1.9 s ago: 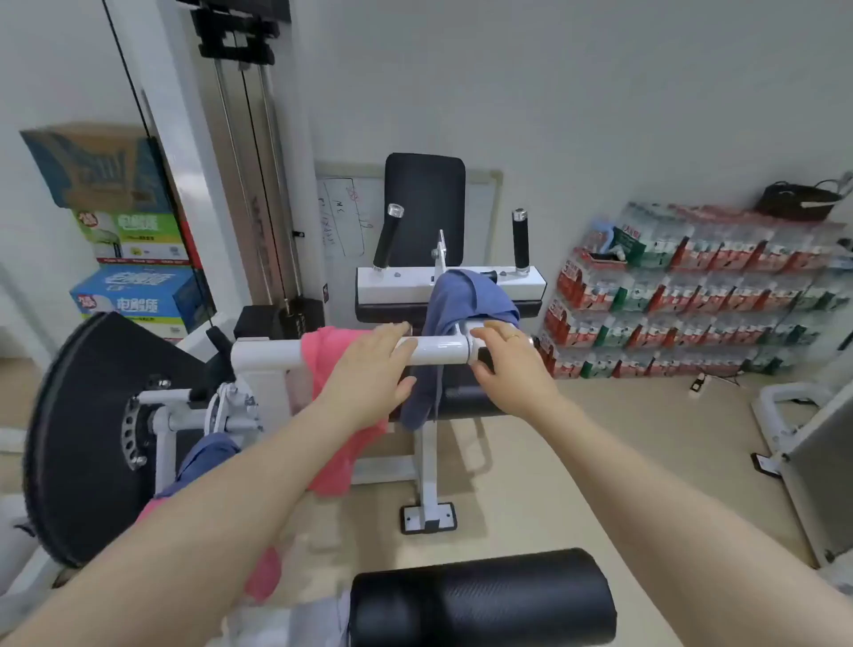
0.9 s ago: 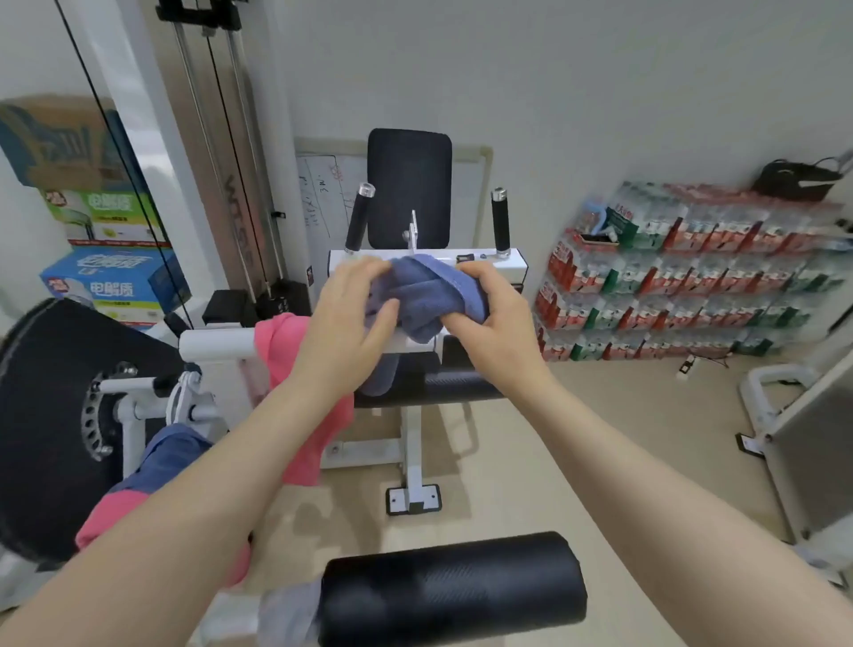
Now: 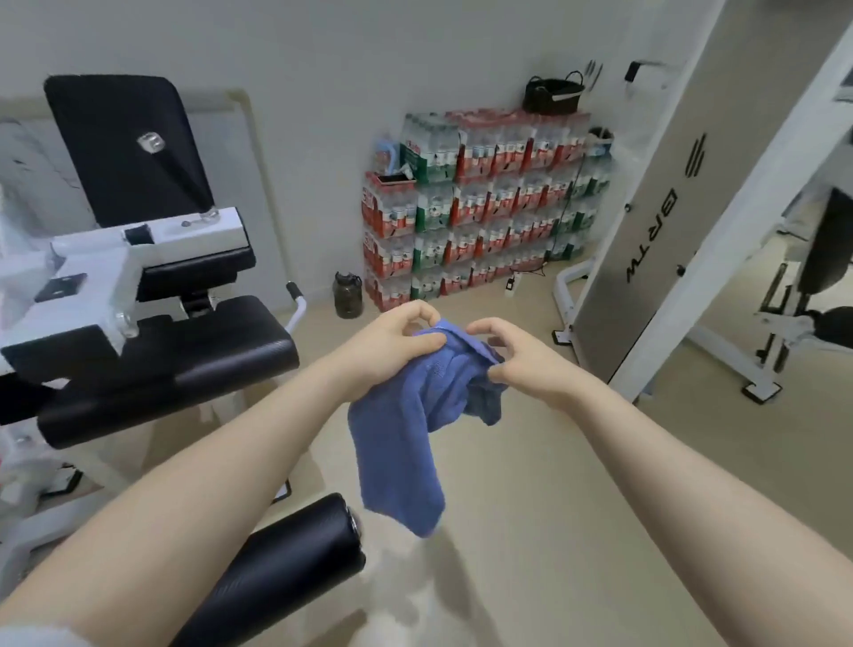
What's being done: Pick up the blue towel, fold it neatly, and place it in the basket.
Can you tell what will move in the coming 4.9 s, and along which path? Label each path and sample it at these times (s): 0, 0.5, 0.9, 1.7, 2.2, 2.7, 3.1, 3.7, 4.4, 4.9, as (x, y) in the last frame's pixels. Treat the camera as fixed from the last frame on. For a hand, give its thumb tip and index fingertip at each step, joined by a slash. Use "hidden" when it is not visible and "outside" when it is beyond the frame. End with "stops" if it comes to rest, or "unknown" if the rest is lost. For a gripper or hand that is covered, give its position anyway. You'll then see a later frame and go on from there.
blue towel: (420, 400) (512, 318) (524, 195) (537, 124) (494, 113) (483, 107) (481, 125) (479, 113) (468, 109) (468, 116)
left hand: (445, 335)/(442, 336) (503, 262)/(504, 254) (526, 163)/(521, 153) (522, 97)/(523, 99) (479, 94)/(474, 94) (468, 83)/(461, 88) (456, 112)/(451, 117) (453, 109)/(452, 111) (436, 98)/(432, 98) (432, 105)/(432, 107)
right hand: (490, 370)/(462, 334) (518, 257)/(503, 245) (530, 166)/(522, 165) (546, 101)/(540, 98) (518, 92)/(509, 94) (499, 78)/(497, 81) (494, 106)/(493, 109) (451, 107)/(445, 108) (454, 106)/(456, 105) (456, 111)/(451, 105)

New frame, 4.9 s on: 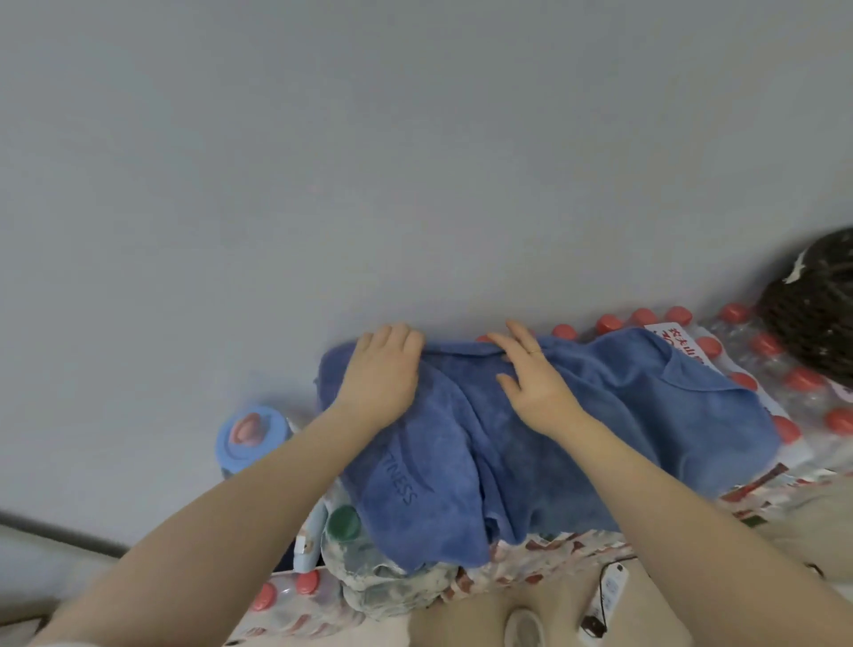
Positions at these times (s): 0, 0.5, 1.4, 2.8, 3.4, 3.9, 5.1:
blue towel: (533, 454) (507, 399) (552, 395) (572, 440) (542, 443) (535, 441) (549, 434)
left hand: (397, 370)/(404, 364) (638, 390)/(632, 363) (711, 373)/(662, 323) (343, 438)/(337, 434) (314, 376)/(314, 379) (376, 408)/(356, 369) (668, 466)/(653, 409)
right hand: (501, 373)/(488, 335) (681, 385)/(693, 360) (716, 340)/(702, 317) (409, 561)/(407, 551) (315, 515)/(328, 511) (377, 464)/(390, 407) (772, 463)/(764, 466)

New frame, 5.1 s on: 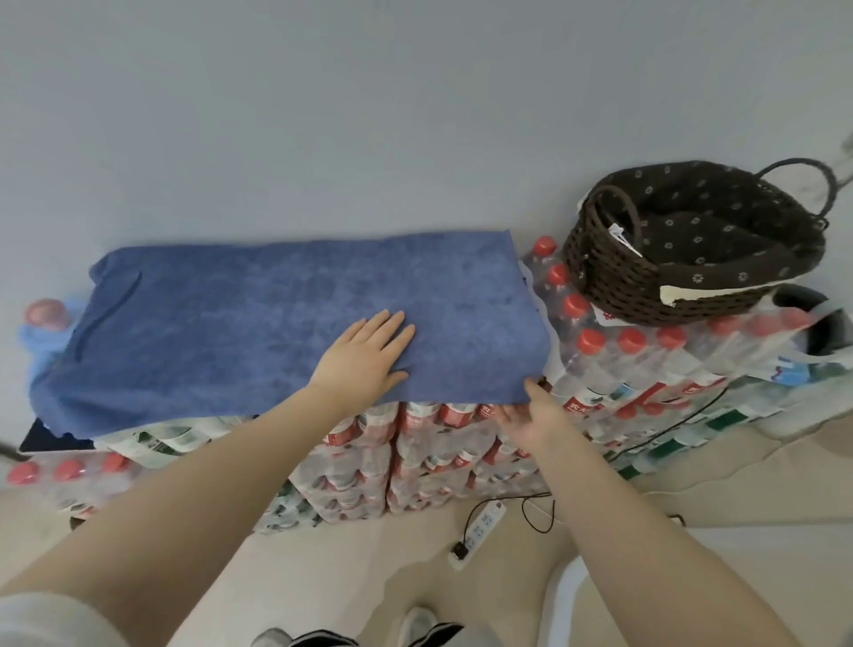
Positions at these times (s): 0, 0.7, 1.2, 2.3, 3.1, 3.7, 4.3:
blue towel: (300, 327) (243, 323) (219, 325) (168, 321) (155, 303) (160, 253) (229, 255)
left hand: (409, 364)/(412, 315) (240, 354)/(253, 315) (49, 404)/(65, 405) (103, 351)/(123, 356) (90, 325)/(101, 335) outside outside
right hand: (517, 373)/(507, 374) (286, 251)/(272, 255) (98, 350)/(87, 351) (95, 350)/(87, 351) (100, 340)/(112, 323) (309, 331)/(303, 331) (474, 184)/(445, 170)

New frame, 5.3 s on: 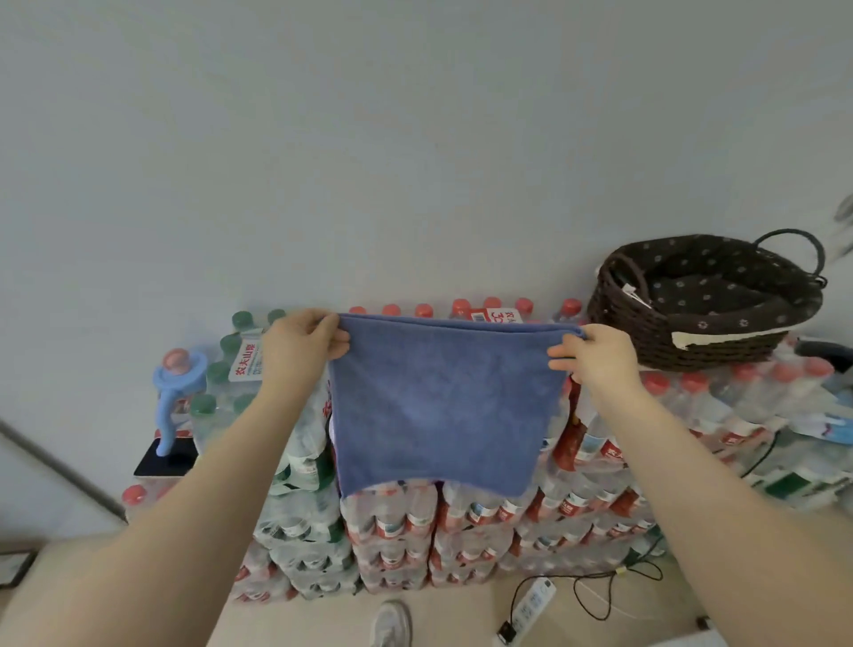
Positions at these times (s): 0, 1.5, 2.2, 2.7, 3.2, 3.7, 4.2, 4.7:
blue towel: (446, 400) (430, 368) (432, 374) (428, 370) (435, 379) (434, 365) (433, 337) (434, 345)
left hand: (329, 316)/(343, 322) (348, 421)/(335, 429) (332, 432)/(341, 436) (356, 428)/(342, 440) (348, 426)/(348, 430) (324, 428)/(350, 390) (350, 312)/(342, 321) (370, 294)/(361, 298)
right hand: (564, 336)/(557, 337) (527, 411)/(529, 410) (535, 426)/(544, 408) (525, 416)/(515, 405) (544, 428)/(543, 416) (545, 391)/(541, 376) (509, 297)/(502, 297) (511, 295)/(507, 304)

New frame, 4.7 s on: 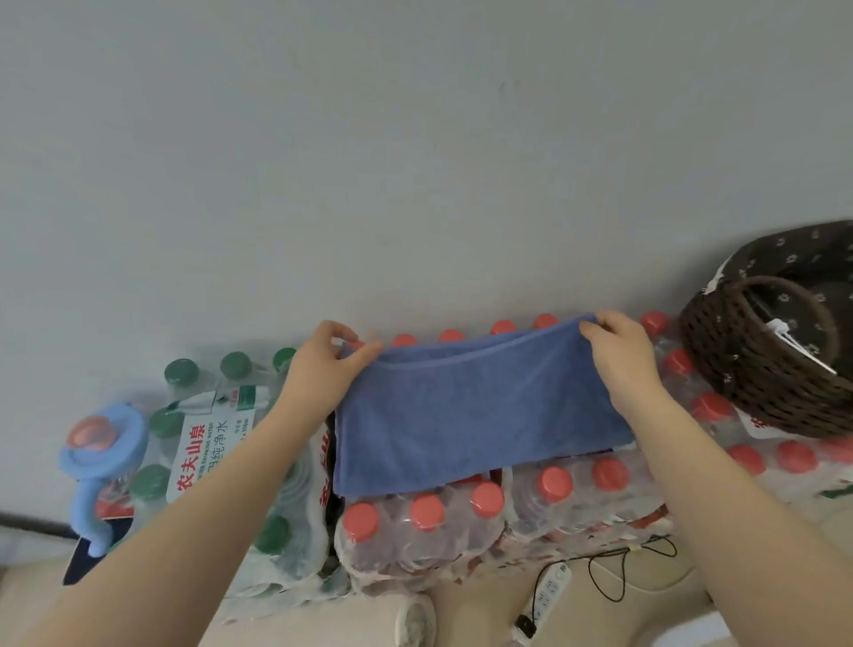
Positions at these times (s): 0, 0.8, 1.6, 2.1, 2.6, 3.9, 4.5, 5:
blue towel: (477, 407) (462, 403) (483, 397) (473, 391) (437, 392) (410, 405) (462, 413) (482, 418)
left hand: (376, 337)/(362, 339) (338, 340)/(343, 335) (517, 409)/(463, 330) (509, 403)/(525, 357) (426, 359)/(418, 337) (365, 375)/(352, 369) (486, 350)/(475, 357) (498, 394)/(486, 364)
right hand: (582, 322)/(575, 332) (584, 329)/(600, 318) (572, 375)/(606, 361) (551, 362)/(549, 317) (430, 412)/(427, 340) (419, 376)/(432, 325) (474, 374)/(452, 379) (506, 408)/(505, 385)

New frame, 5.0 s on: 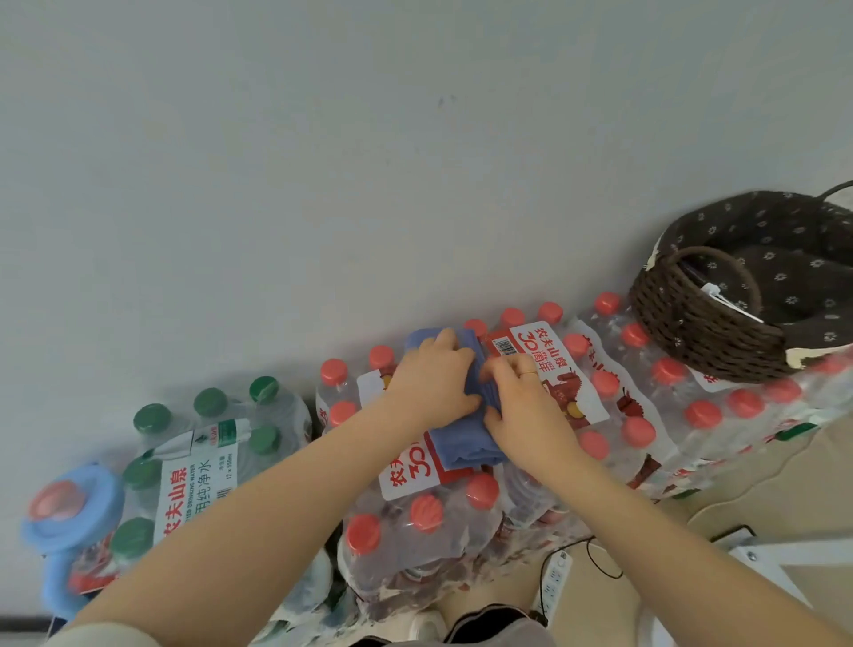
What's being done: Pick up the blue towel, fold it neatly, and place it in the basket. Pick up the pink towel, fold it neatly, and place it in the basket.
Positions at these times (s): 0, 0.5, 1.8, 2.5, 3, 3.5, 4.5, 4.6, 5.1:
blue towel: (467, 414) (461, 406) (673, 254) (827, 231) (828, 240) (827, 243) outside outside hidden
left hand: (478, 388)/(463, 362) (467, 441)/(442, 340) (594, 230)/(588, 227) (778, 204)/(759, 213) (786, 219)/(775, 213) (779, 230)/(774, 233) (506, 297)/(504, 289) (440, 370)/(438, 361) unknown
right hand: (488, 400)/(483, 379) (497, 428)/(485, 391) (736, 241)/(688, 247) (842, 265)/outside (849, 259)/outside (844, 245)/(843, 225) (543, 269)/(532, 273) (468, 350)/(463, 350) outside

